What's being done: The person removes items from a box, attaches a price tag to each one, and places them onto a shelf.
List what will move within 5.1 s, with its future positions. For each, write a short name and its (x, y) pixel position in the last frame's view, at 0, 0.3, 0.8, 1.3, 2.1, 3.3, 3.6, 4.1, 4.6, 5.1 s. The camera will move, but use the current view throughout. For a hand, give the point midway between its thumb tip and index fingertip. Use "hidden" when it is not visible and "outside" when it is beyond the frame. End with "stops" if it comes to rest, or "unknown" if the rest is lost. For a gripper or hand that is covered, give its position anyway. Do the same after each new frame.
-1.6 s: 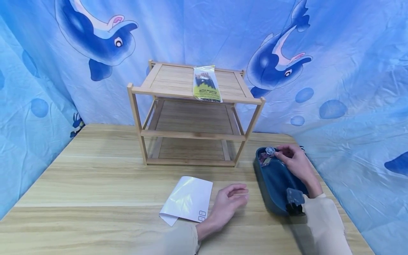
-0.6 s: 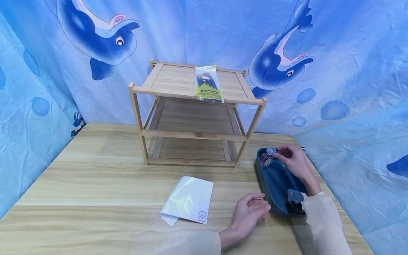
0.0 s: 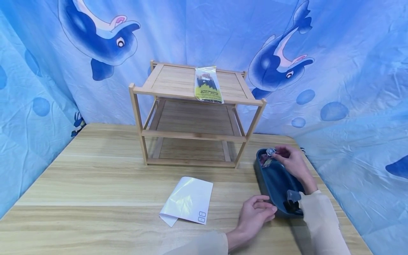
pink glass perfume bottle: (267, 158) (267, 158) (267, 158) (267, 158) (267, 158) (273, 159) (272, 159) (266, 161) (257, 163) (250, 166)
left hand: (271, 205) (272, 204) (272, 204) (272, 204) (272, 204) (272, 204) (272, 204) (272, 204) (268, 206) (257, 205)
right hand: (272, 152) (271, 152) (270, 151) (268, 151) (268, 152) (277, 149) (277, 150) (269, 151) (259, 155) (253, 157)

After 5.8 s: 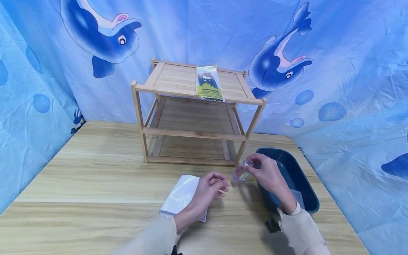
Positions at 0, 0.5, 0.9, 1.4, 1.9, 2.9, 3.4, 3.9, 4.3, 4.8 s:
white label backing sheet: (187, 198) (187, 198) (187, 198) (187, 198) (187, 198) (188, 199) (193, 193) (195, 193) stops
small blue-bordered price sticker: (202, 212) (202, 212) (202, 212) (202, 212) (202, 212) (202, 211) (207, 204) (210, 201) hidden hidden
left hand: (223, 181) (201, 171) (190, 168) (184, 167) (181, 171) (189, 179) (190, 174) stops
right hand: (244, 165) (240, 168) (238, 169) (238, 170) (239, 165) (206, 193) stops

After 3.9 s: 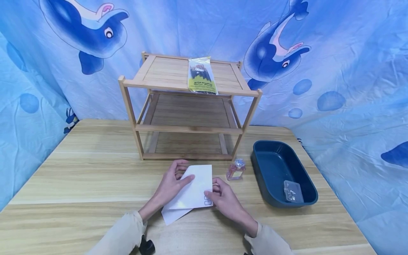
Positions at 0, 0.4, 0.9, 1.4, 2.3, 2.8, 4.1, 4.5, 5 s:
small blue-bordered price sticker: (207, 198) hidden hidden hidden (210, 195) (205, 192) stops
left hand: (187, 170) (187, 170) (188, 170) (191, 176) (193, 176) (192, 175) (190, 174) (191, 176) (194, 177)

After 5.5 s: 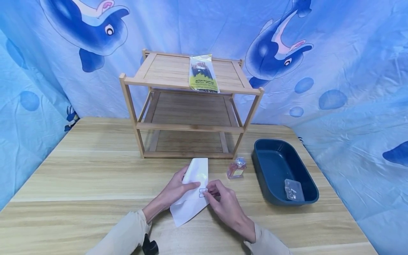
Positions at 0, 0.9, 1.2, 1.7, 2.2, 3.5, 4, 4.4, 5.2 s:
left hand: (195, 176) (193, 176) (192, 177) (192, 179) (190, 180) (187, 178) (187, 177) (187, 177) (200, 185)
right hand: (201, 193) (202, 194) (203, 194) (202, 195) (202, 193) (206, 191) (206, 193) (206, 193) (210, 190)

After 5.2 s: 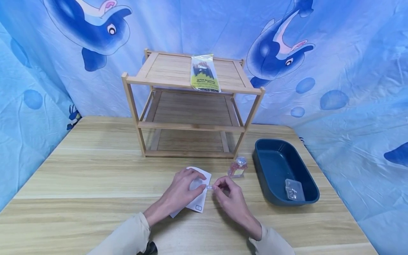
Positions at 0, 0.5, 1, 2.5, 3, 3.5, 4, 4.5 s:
small blue-bordered price sticker: (210, 187) (212, 188) (214, 187) (230, 180) (235, 177) (238, 174) stops
left hand: (201, 184) (204, 190) (207, 189) (223, 181) (228, 179) (231, 175) (233, 173) (234, 172)
right hand: (210, 189) (212, 189) (214, 187) (232, 183) (237, 180) (240, 176) (241, 173) (242, 172)

